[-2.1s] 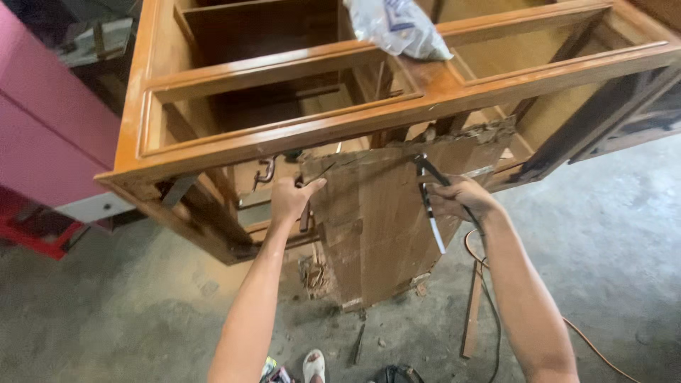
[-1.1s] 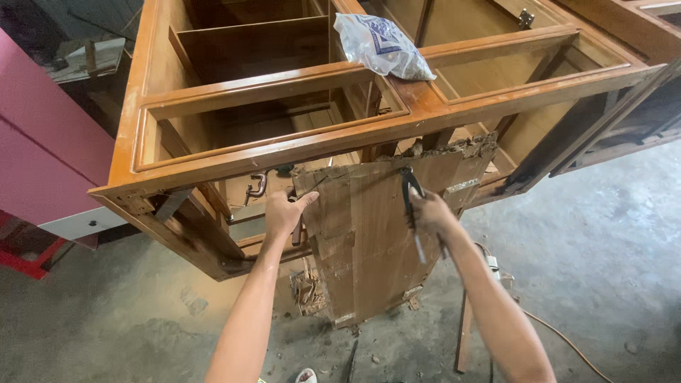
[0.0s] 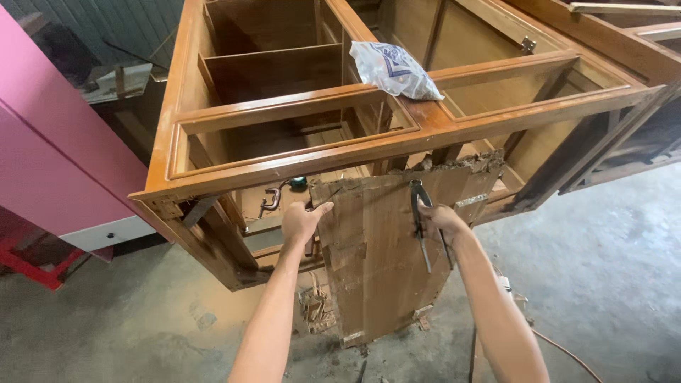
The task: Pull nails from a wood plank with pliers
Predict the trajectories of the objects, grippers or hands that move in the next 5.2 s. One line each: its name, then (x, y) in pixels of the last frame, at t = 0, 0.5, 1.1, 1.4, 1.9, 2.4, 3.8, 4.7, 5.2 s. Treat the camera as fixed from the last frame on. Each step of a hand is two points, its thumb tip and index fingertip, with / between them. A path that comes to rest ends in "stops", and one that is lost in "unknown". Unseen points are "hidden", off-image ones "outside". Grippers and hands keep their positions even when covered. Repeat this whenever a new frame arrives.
long black metal pincer pliers: (425, 216) (403, 230) (353, 330) (332, 315) (336, 270) (340, 275) (347, 278) (337, 275) (328, 274)
left hand: (339, 213)/(317, 224) (342, 213)/(321, 222) (328, 287)/(325, 294) (284, 270)/(286, 281) (314, 227)/(311, 220) (327, 228)/(319, 223) (329, 225)/(318, 223) (328, 223)/(319, 223) (334, 225)/(318, 232)
right hand: (407, 205)/(405, 216) (404, 218)/(398, 223) (337, 325)/(343, 336) (317, 304)/(316, 319) (326, 270)/(331, 275) (329, 262)/(331, 277) (335, 276)/(338, 285) (332, 279)/(334, 279) (317, 266)/(312, 278)

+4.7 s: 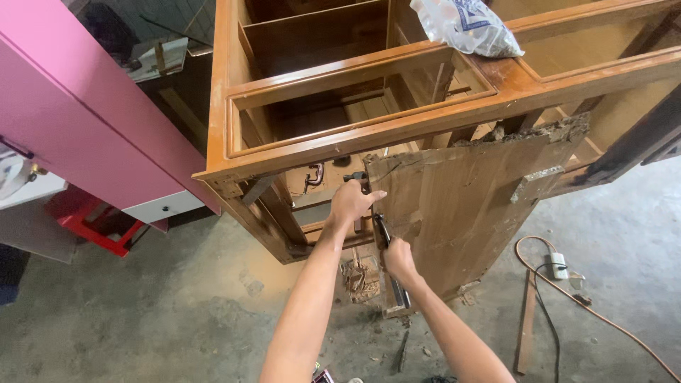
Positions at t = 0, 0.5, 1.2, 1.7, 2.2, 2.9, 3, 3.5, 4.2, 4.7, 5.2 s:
long black metal pincer pliers: (388, 252) (380, 252) (385, 254) (383, 290) (395, 306) (461, 354) (474, 367) (422, 332) (401, 309) (400, 300) (398, 301)
left hand: (383, 200)/(372, 199) (389, 202)/(371, 209) (387, 201)/(371, 204) (376, 248)/(377, 261) (396, 266)/(391, 271) (363, 267)/(368, 275) (359, 266)/(364, 270) (368, 278)/(375, 278) (389, 280)/(388, 271) (389, 282)/(389, 273) (382, 282)/(384, 273)
right hand: (384, 256)/(385, 256) (369, 244)/(364, 255) (371, 245)/(378, 244) (372, 273)/(377, 289) (386, 296)/(389, 310) (453, 346)/(448, 340) (466, 358)/(460, 354) (421, 359)/(418, 327) (404, 320)/(394, 302) (403, 311)/(394, 293) (398, 313)/(392, 299)

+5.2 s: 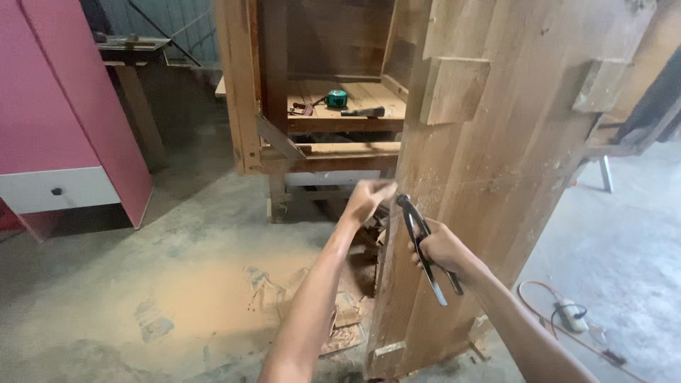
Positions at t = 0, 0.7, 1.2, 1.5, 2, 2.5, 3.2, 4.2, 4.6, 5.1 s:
long black metal pincer pliers: (425, 238) (399, 244) (430, 236) (418, 239) (402, 242) (404, 235) (420, 275) (475, 231) (472, 224) (474, 224)
left hand: (406, 187)/(405, 181) (410, 183)/(397, 194) (409, 180)/(397, 193) (408, 179)/(398, 192) (413, 177)/(402, 191) (412, 178)/(400, 193) (418, 236)/(416, 238) (408, 186)/(398, 194) (415, 197)/(408, 198) (413, 195)/(407, 199)
right hand: (424, 260)/(412, 240) (401, 264)/(394, 253) (420, 254)/(404, 240) (410, 252)/(408, 243) (403, 257)/(397, 251) (402, 252)/(404, 245) (424, 297)/(419, 295) (475, 248)/(450, 224) (474, 236)/(449, 220) (468, 241)/(456, 224)

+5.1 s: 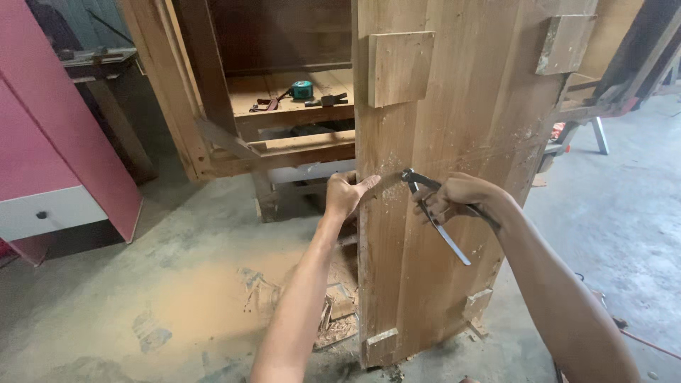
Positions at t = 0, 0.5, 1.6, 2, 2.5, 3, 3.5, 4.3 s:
long black metal pincer pliers: (439, 204) (437, 205) (404, 221) (434, 210) (419, 223) (404, 272) (442, 260) (486, 197)
left hand: (378, 182)/(374, 187) (381, 184)/(377, 185) (379, 178)/(371, 194) (380, 182)/(375, 188) (383, 180)/(377, 187) (396, 221)/(395, 224) (330, 219)/(331, 230) (377, 162)/(366, 173)
right hand: (432, 222)/(423, 207) (420, 226)/(421, 223) (403, 238)/(394, 227) (434, 227)/(414, 212) (410, 222)/(409, 226) (403, 288)/(392, 282) (440, 266)/(432, 252) (496, 212)/(469, 192)

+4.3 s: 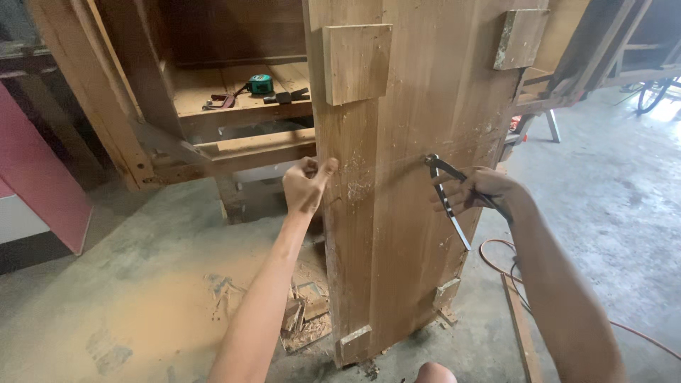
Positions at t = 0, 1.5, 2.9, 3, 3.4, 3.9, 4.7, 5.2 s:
long black metal pincer pliers: (452, 191) (416, 199) (439, 195) (430, 200) (416, 223) (394, 283) (386, 309) (459, 272)
left hand: (343, 159)/(332, 171) (345, 168)/(332, 183) (346, 166)/(332, 183) (346, 168)/(333, 183) (330, 175)/(317, 175) (380, 230)/(375, 240) (366, 251)/(362, 263) (299, 217)/(304, 231)
right hand: (462, 207)/(436, 187) (417, 212)/(412, 200) (437, 209)/(429, 195) (424, 208)/(420, 195) (413, 237)/(411, 228) (400, 304)/(383, 287) (390, 342)/(370, 305) (459, 299)/(452, 272)

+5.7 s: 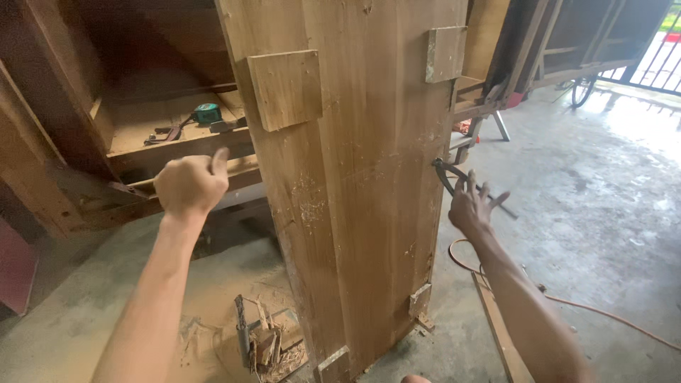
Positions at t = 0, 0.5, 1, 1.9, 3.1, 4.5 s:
long black metal pincer pliers: (462, 182) (453, 164) (452, 167) (444, 172) (460, 177) (451, 169)
left hand: (225, 153)/(218, 186) (215, 165)/(211, 181) (215, 167)/(213, 187) (217, 159)/(210, 186) (215, 167)/(211, 188) (212, 163)/(208, 186)
right hand: (453, 215)/(460, 180) (456, 185)/(453, 164) (460, 189)/(456, 172) (442, 193)/(458, 188) (449, 185)/(440, 178) (452, 181)/(455, 161)

